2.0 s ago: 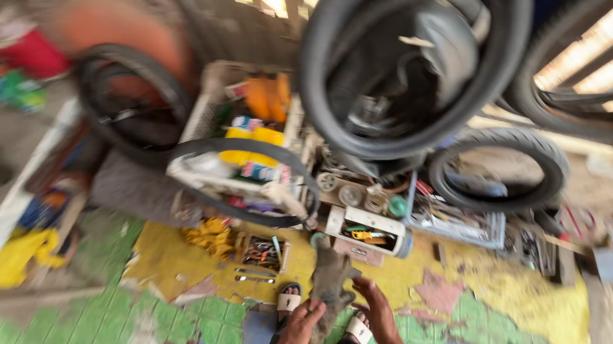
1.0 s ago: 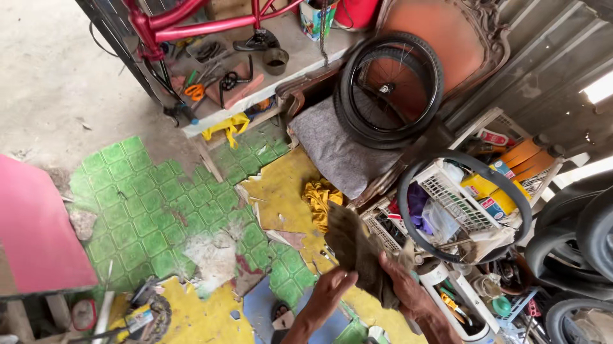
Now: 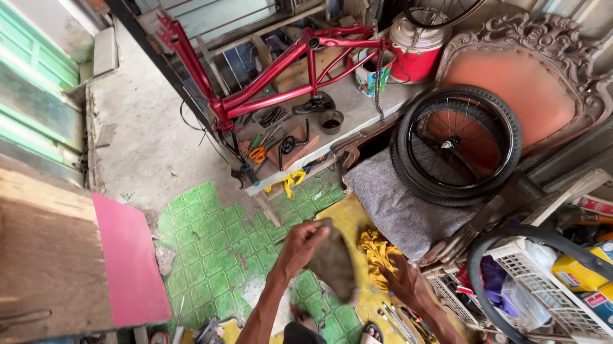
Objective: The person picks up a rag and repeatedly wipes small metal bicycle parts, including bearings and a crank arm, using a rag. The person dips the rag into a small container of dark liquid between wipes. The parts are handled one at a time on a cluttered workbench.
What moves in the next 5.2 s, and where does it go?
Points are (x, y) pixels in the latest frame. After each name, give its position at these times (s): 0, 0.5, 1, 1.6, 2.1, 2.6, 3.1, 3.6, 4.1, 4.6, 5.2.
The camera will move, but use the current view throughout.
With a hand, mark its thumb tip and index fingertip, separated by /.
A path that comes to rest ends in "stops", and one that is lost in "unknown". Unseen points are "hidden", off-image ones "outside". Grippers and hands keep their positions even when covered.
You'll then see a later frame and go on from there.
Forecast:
dirty olive-brown rag: (333, 260) (294, 222) (289, 176) (300, 168) (324, 183) (351, 179) (355, 177) (371, 163) (367, 153) (363, 154) (364, 156)
left hand: (325, 230)/(326, 226) (288, 191)/(292, 191) (272, 156)/(280, 157) (279, 131)/(290, 130) (305, 158)/(315, 158) (318, 160)/(327, 159) (341, 156)/(345, 158) (345, 167)/(348, 169) (321, 153)/(319, 152) (330, 146)/(331, 147) (334, 140)/(333, 138)
right hand: (380, 266)/(389, 255) (326, 210)/(329, 213) (300, 218)/(309, 209) (335, 157)/(329, 168) (351, 152)/(336, 163) (371, 170)/(369, 183) (365, 173)/(358, 178) (356, 148)/(359, 148) (364, 151)/(370, 146) (358, 155)/(363, 147) (359, 158)/(363, 150)

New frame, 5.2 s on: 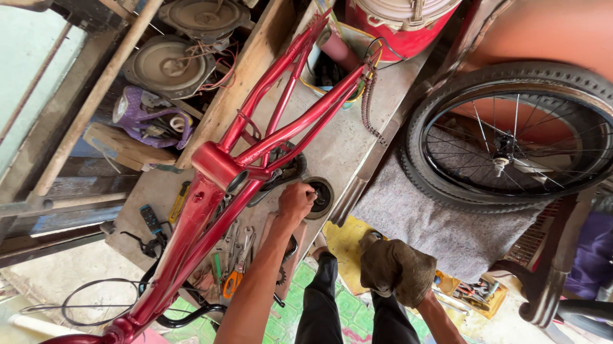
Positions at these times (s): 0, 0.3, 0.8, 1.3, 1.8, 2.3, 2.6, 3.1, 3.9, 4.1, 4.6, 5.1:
dirty olive-brown rag: (397, 269) (386, 259) (371, 235) (352, 227) (340, 226) (361, 235) (364, 223) (376, 243) (380, 253) (378, 253) (390, 257) (397, 241)
thick metal bearing cone: (314, 196) (313, 195) (312, 193) (317, 199) (320, 202) hidden hidden hidden hidden hidden hidden (359, 228)
left hand: (315, 195)/(311, 191) (311, 196)/(311, 194) (308, 196)/(308, 193) (318, 202)/(319, 197) (317, 207)/(319, 204) (329, 227)/(330, 229) (319, 221)/(329, 216) (346, 238)/(339, 239) (338, 251)/(328, 251) (344, 248)/(336, 247) (352, 246)/(359, 240) (351, 258)/(353, 251)
right hand: (389, 270)/(390, 257) (381, 260)/(380, 247) (369, 245)/(369, 236) (349, 222)/(356, 206) (331, 204)/(325, 211) (351, 212)/(349, 210) (381, 206)/(373, 210) (372, 234)/(373, 222) (387, 227)/(374, 223) (387, 229)/(379, 218) (364, 257)/(369, 237) (381, 241)/(387, 225)

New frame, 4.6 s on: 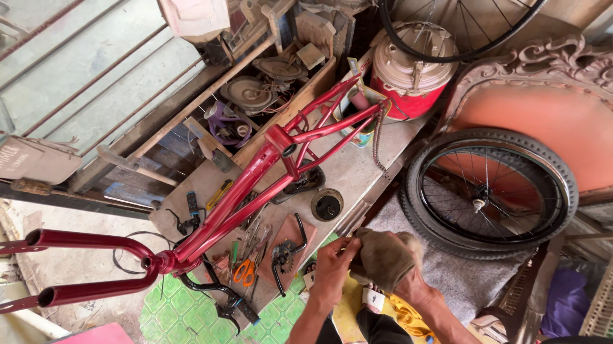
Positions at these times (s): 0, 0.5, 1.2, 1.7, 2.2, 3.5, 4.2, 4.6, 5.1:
dirty olive-brown rag: (383, 258) (391, 264) (381, 274) (381, 266) (379, 267) (386, 258) (389, 263) (392, 263) (385, 272)
left hand: (356, 243)/(362, 244) (354, 247)/(356, 245) (356, 248)/(354, 254) (350, 259)/(342, 272) (359, 249)/(361, 251) (372, 267)/(373, 245) (369, 250)/(371, 252) (360, 250)/(359, 244) (366, 252)/(365, 239)
right hand: (364, 257)/(369, 240) (379, 262)/(385, 250) (374, 266)/(376, 257) (389, 261)/(385, 251) (375, 269)/(382, 254) (378, 251)/(380, 246) (386, 266)/(385, 263) (385, 270)/(386, 261) (374, 268)/(375, 253)

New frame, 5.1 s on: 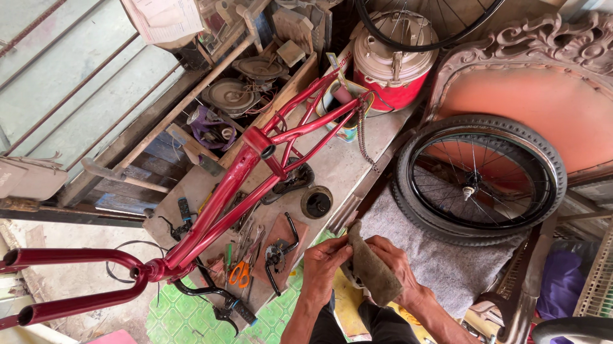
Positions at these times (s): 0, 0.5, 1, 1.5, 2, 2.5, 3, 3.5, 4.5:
dirty olive-brown rag: (370, 268) (376, 268) (376, 272) (370, 274) (381, 283) (385, 285) (398, 299) (391, 305) (384, 291)
thick metal bearing cone: (350, 242) (352, 244) (351, 258) (287, 242) (284, 235) (284, 237) stops
left hand: (350, 249)/(350, 236) (356, 255)/(353, 238) (355, 265)/(351, 252) (295, 244)/(285, 236) (287, 238)/(281, 228) (290, 232)/(288, 224) (323, 215)/(324, 218) (325, 218)/(326, 217) (319, 214)/(318, 213)
right hand: (360, 264)/(359, 250) (373, 264)/(367, 251) (372, 267)/(367, 262) (372, 271)/(368, 264) (396, 271)/(388, 267) (395, 274)/(388, 270) (407, 296)/(402, 285) (406, 297)/(398, 292) (399, 282)/(389, 277)

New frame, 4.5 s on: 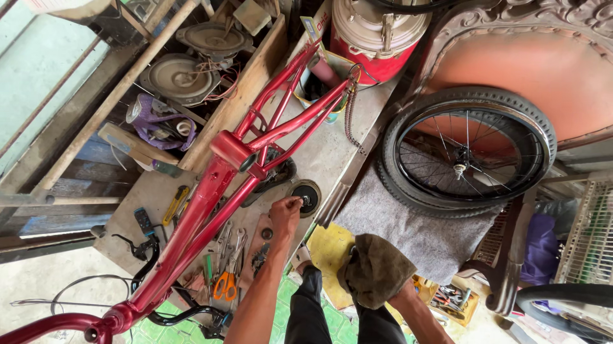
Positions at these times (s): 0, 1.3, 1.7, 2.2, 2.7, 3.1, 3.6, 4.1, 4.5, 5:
dirty olive-brown rag: (375, 270) (374, 241) (371, 253) (377, 264) (380, 260) (381, 263) (386, 261) (376, 261) (381, 260) (374, 264)
thin dark metal ring nut: (305, 201) hidden hidden hidden hidden hidden hidden (358, 245) (358, 238) (349, 240)
left hand: (302, 200)/(300, 199) (340, 228)/(348, 228) (360, 236)/(356, 244) (351, 237)/(349, 256) (368, 254)/(365, 256) (353, 242)/(359, 245) (371, 254)/(372, 256) (361, 252)/(361, 246) (360, 253)/(361, 250) (352, 250)/(349, 242)
right hand: (390, 260)/(379, 255) (374, 231)/(369, 223) (363, 241)/(362, 230) (371, 258)/(362, 244) (369, 251)/(369, 245) (391, 248)/(386, 243) (377, 257)/(376, 250) (362, 259)/(364, 255) (377, 252)/(371, 244) (363, 257)/(361, 246)

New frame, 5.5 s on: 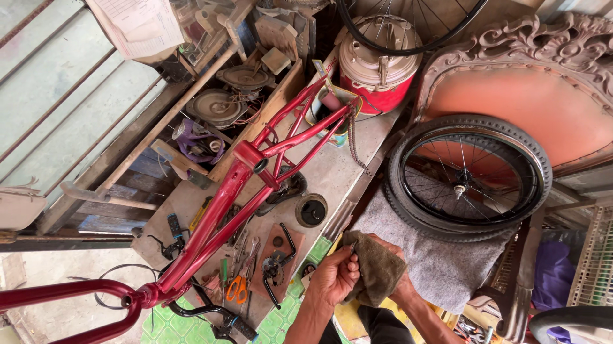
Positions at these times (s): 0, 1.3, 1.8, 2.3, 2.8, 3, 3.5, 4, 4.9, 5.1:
dirty olive-brown rag: (372, 268) (368, 277) (391, 284) (385, 290) (385, 289) (391, 296) (400, 304) (391, 300) (380, 277) (380, 277)
thin dark metal ring nut: (352, 247) hidden (274, 235) (277, 236) stops
left hand: (347, 248)/(348, 250) (325, 268)/(329, 269) (273, 232)/(271, 234) (272, 234)/(272, 234) (300, 226)/(301, 220) (314, 224)/(318, 223) (315, 226)/(314, 226) (321, 222)/(318, 219) (315, 221)/(312, 218) (317, 226)/(316, 222)
right hand: (360, 257)/(358, 243) (371, 262)/(368, 255) (395, 266)/(387, 263) (394, 272)/(383, 270) (395, 273)/(383, 271) (405, 281)/(392, 279) (411, 288)/(396, 284) (407, 284)/(393, 280) (390, 265)/(382, 261) (390, 265)/(381, 261)

